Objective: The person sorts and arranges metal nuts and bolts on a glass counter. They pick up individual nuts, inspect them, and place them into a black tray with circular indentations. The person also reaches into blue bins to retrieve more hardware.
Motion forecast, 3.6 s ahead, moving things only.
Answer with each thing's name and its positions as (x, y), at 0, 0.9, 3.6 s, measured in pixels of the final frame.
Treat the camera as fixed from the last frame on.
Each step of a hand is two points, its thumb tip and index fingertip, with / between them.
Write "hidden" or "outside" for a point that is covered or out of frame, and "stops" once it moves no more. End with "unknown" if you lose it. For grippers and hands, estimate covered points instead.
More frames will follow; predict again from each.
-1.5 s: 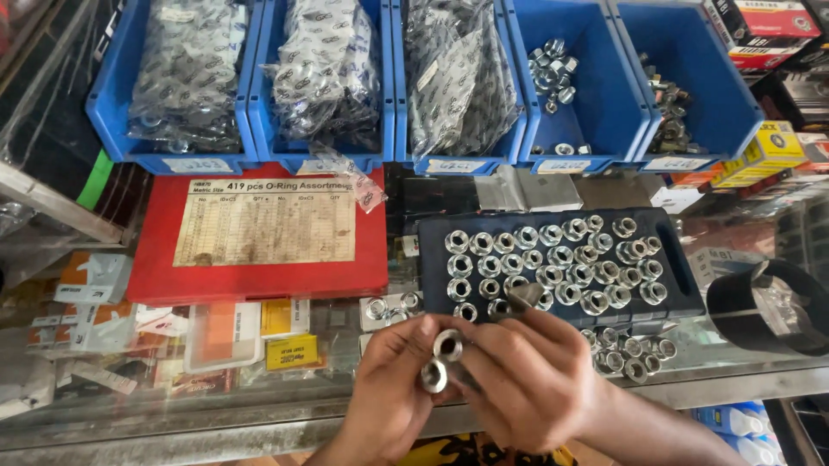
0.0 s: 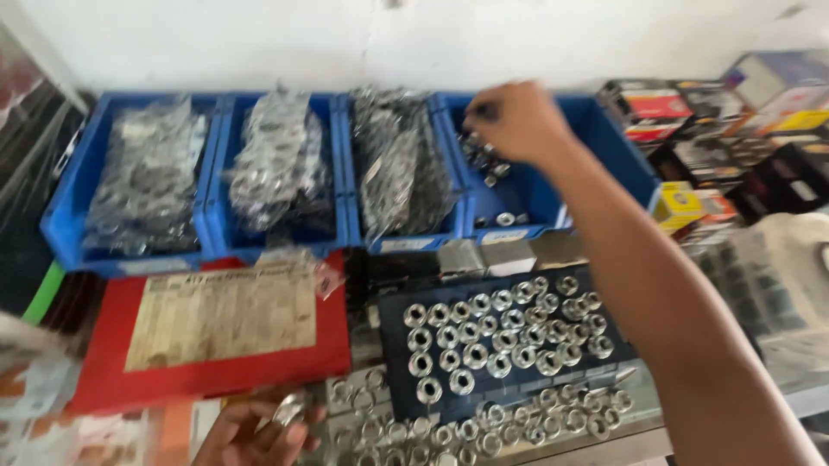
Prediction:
dirty grey-brown rag: hidden (382, 439) outside
right hand: (469, 124)/(473, 114) (384, 418)/(342, 401) (653, 399)/(653, 376)

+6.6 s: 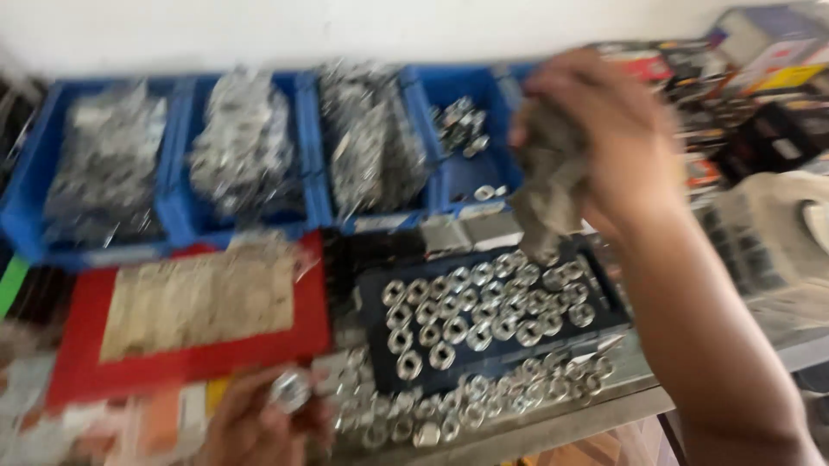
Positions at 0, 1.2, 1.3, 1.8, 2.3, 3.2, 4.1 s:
dirty grey-brown rag: (549, 175) hidden hidden hidden hidden (387, 437) hidden
silver flange nut: hidden (418, 412) (458, 436) (501, 134) hidden hidden hidden
right hand: (551, 86)/(536, 93) (463, 448)/(423, 439) (482, 434)/(461, 415) (506, 143)/(509, 131) (508, 137)/(504, 138) outside/(366, 416) outside/(414, 453)

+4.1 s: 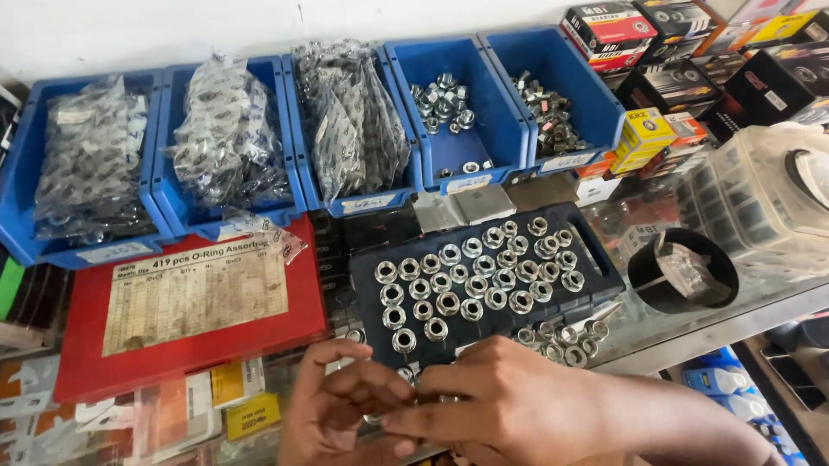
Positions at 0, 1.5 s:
left hand: (402, 436)/(364, 352) (332, 411)/(319, 383)
right hand: (444, 450)/(406, 426) (461, 126)/(457, 122)

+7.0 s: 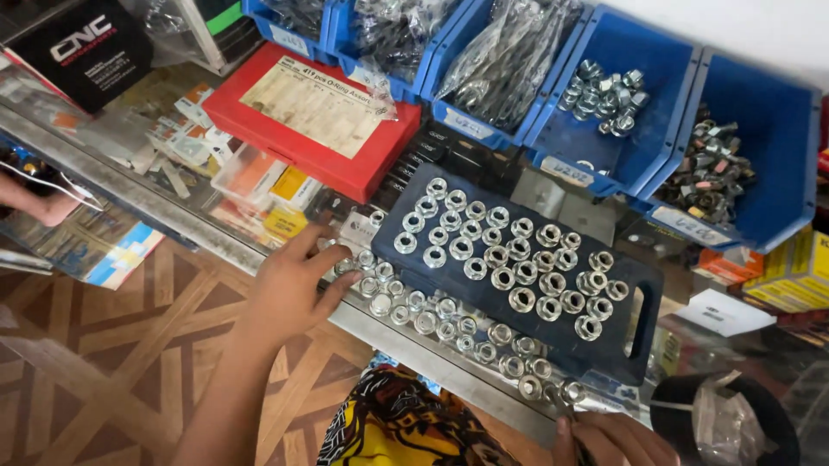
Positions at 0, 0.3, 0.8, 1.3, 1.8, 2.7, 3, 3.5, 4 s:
dirty grey-brown rag: hidden (592, 381) (662, 352) (652, 356) hidden hidden (621, 352) (682, 367) (635, 381)
silver flange nut: (326, 246) (308, 226) (605, 282) (610, 318) (631, 107) hidden hidden hidden hidden
silver flange nut: hidden hidden hidden hidden hidden hidden (580, 172) (627, 314) (650, 163)
left hand: (350, 280)/(344, 257) (320, 240)/(319, 227) (575, 256)/(584, 292) (598, 320)/(594, 316) (625, 132)/(642, 101) (628, 120)/(624, 113) (593, 180)/(619, 177) (614, 330)/(604, 313) (655, 194)/(672, 168)

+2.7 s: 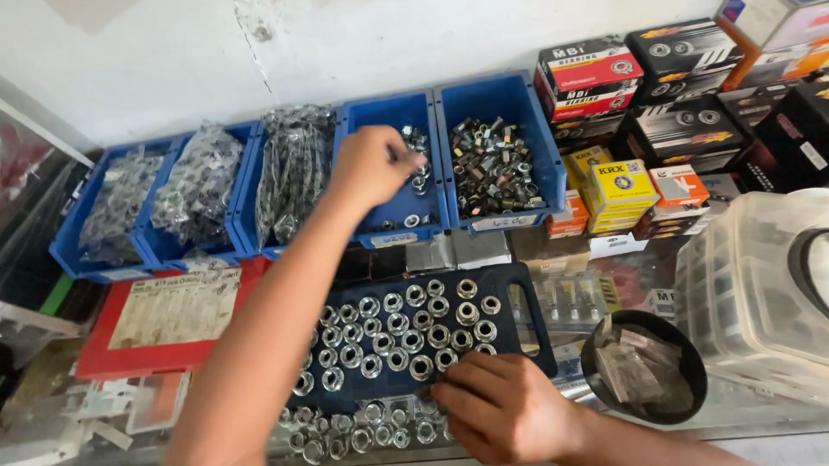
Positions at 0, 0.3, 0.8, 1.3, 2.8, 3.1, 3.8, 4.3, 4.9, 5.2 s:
dirty grey-brown rag: hidden (487, 358) (520, 347) (503, 379) (502, 390) (509, 382) (503, 397) (509, 374) (517, 391) (521, 401)
silver flange nut: hidden (369, 244) (469, 326) (417, 201) hidden hidden hidden hidden hidden hidden
left hand: (407, 166)/(401, 162) (380, 244)/(401, 226) (472, 344)/(467, 330) (438, 219)/(434, 194) (259, 427)/(248, 389) (286, 441)/(267, 387) (281, 436)/(272, 410) (266, 382)/(280, 355) (477, 373)/(494, 348) (479, 362)/(505, 356)
right hand: (452, 415)/(437, 389) (477, 369)/(463, 339) (481, 344)/(486, 322) (486, 370)/(484, 356) (480, 383)/(478, 369) (482, 372)/(483, 358) (478, 381)/(477, 368) (490, 372)/(481, 345) (497, 381)/(490, 359) (485, 375)/(492, 367)

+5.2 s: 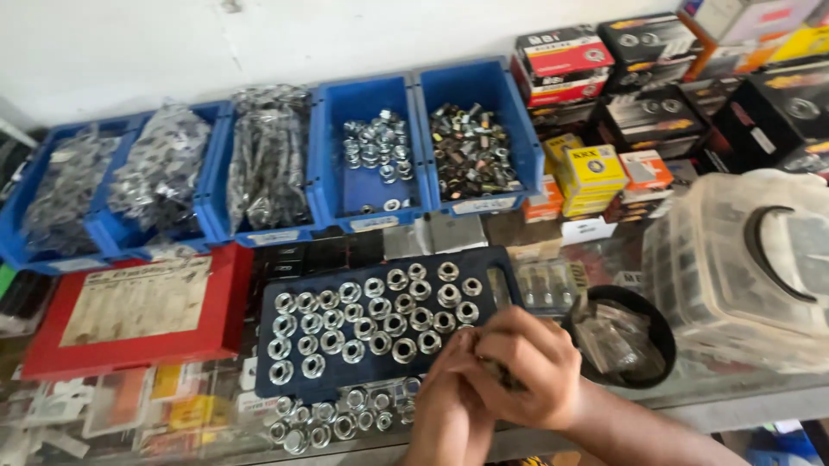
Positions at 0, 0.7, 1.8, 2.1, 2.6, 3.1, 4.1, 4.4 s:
dirty grey-brown rag: (501, 373) (500, 328) hidden hidden (506, 318) (500, 304) (484, 333) (481, 332)
silver flange nut: hidden hidden hidden hidden (385, 276) (463, 309) hidden hidden
left hand: (458, 343)/(483, 337) (459, 322)/(472, 321) (377, 151)/(374, 147) (386, 139)/(379, 138) (390, 283)/(405, 233) (467, 322)/(466, 304) (386, 150)/(394, 127) (393, 142)/(399, 121)
right hand: (467, 351)/(475, 341) (483, 330)/(486, 288) (456, 363)/(448, 344) (455, 366)/(447, 346) (491, 350)/(507, 292) (474, 335)/(478, 304) (457, 349)/(461, 328) (454, 351)/(457, 331)

